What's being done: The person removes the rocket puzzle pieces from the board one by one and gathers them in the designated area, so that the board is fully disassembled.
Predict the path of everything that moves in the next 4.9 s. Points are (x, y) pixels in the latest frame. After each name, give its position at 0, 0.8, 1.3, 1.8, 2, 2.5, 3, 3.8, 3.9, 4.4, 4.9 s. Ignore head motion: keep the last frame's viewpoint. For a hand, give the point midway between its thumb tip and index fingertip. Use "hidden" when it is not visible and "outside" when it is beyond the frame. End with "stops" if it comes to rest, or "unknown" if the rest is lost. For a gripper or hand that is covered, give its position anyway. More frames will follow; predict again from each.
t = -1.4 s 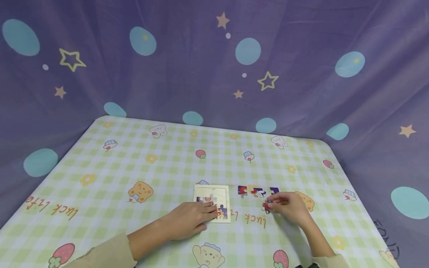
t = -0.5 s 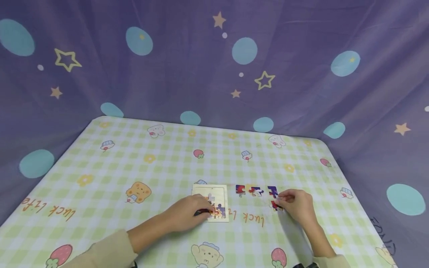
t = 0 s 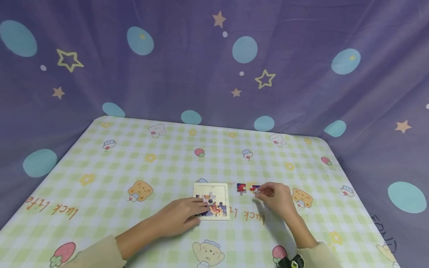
white rocket window puzzle piece: (210, 199) (210, 199) (210, 199) (211, 199) (211, 199) (211, 200) (224, 199) (256, 202) (259, 204) stops
right hand: (251, 193) (208, 199) (207, 195) (206, 195) (207, 195) (210, 196) (222, 193) (255, 199) stops

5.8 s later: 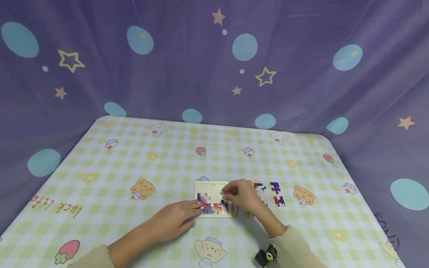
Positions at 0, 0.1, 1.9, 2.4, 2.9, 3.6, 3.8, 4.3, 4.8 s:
purple and white edge puzzle piece: (203, 197) (203, 197) (203, 198) (205, 197) (215, 196) (232, 197) (239, 198) (243, 199) (243, 199)
right hand: (218, 195) (215, 195) (200, 194) (205, 196) (215, 195) (233, 195) (239, 196) (244, 198) (245, 197)

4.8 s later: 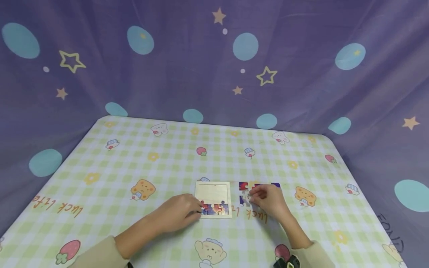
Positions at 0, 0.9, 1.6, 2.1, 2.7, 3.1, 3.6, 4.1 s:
left hand: (197, 215) (207, 219) stops
right hand: (246, 197) (219, 203) (217, 204) (215, 202) (218, 201) (218, 204) (218, 204) (227, 202)

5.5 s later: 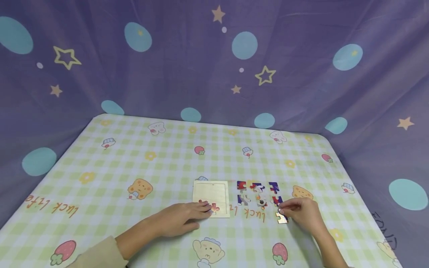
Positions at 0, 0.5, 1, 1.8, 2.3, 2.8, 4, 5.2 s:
dark blue and red edge puzzle piece: (214, 208) (214, 208) (214, 208) (214, 208) (211, 209) (210, 209) (215, 209) (259, 211)
left hand: (202, 219) (204, 215) (194, 216) (191, 218) (191, 218) (191, 218) (191, 218) (194, 202)
right hand: (275, 209) (274, 202) (245, 198) (210, 209) (209, 207) (209, 205) (213, 206) (257, 209)

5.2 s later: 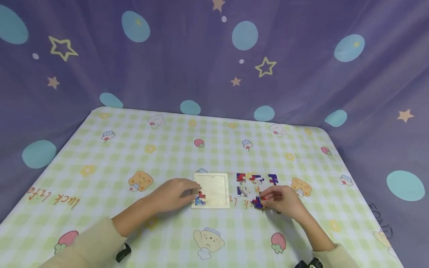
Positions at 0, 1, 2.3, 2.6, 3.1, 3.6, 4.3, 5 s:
light blue and red corner puzzle piece: (200, 199) (200, 199) (200, 199) (200, 199) (200, 199) (199, 200) (199, 200) (216, 200)
right hand: (256, 200) (262, 201) (205, 198) (199, 197) (195, 198) (195, 196) (195, 195) (212, 195)

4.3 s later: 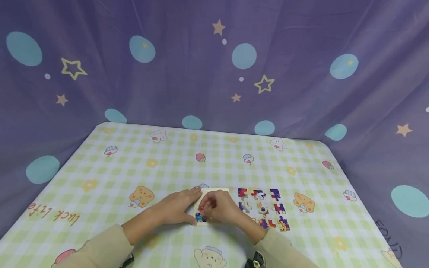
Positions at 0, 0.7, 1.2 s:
light blue and red corner puzzle piece: (200, 216) (218, 216) (237, 222)
right hand: (196, 211) (213, 211) (233, 215)

